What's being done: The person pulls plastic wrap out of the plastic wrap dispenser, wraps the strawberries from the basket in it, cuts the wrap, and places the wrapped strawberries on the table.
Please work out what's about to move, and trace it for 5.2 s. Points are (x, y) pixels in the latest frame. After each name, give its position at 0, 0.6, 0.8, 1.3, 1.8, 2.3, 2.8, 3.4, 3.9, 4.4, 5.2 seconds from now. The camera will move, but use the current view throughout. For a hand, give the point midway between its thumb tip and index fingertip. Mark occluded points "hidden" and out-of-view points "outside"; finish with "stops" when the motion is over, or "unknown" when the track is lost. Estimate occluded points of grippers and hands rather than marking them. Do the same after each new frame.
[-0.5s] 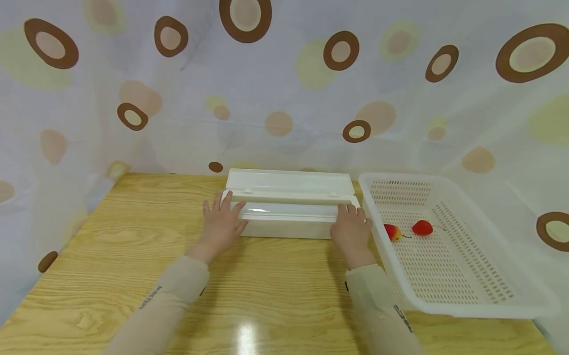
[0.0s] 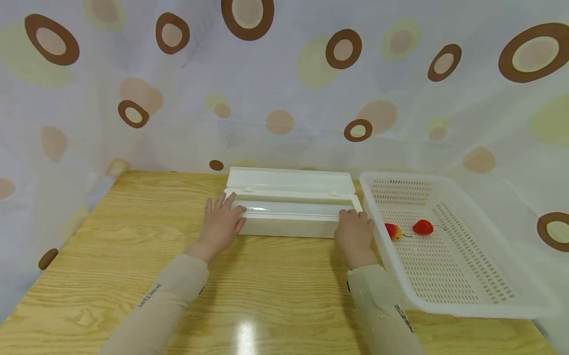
clear plastic wrap sheet: (292, 210) (292, 210) (292, 210) (292, 209) (293, 208) (293, 207) (293, 205) (293, 201) (293, 198) (294, 194) (294, 188)
left hand: (254, 214) (253, 211) (253, 212) (252, 211) (252, 209) (251, 204) (253, 201) (248, 193) (248, 185) (247, 178) (247, 167)
right hand: (347, 220) (351, 217) (352, 214) (353, 215) (354, 212) (350, 207) (351, 201) (353, 196) (356, 191) (358, 184) (363, 175)

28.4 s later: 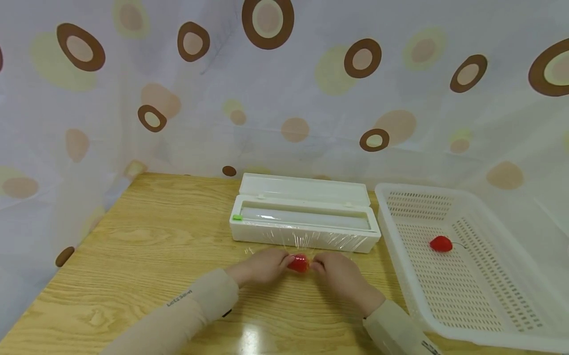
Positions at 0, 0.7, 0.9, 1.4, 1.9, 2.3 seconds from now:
red and yellow strawberry: (299, 263) (298, 258) (297, 257) (299, 255) stops
left hand: (297, 260) (293, 247) (286, 245) stops
right hand: (317, 265) (318, 260) (318, 259) (319, 258) (328, 245) (324, 254)

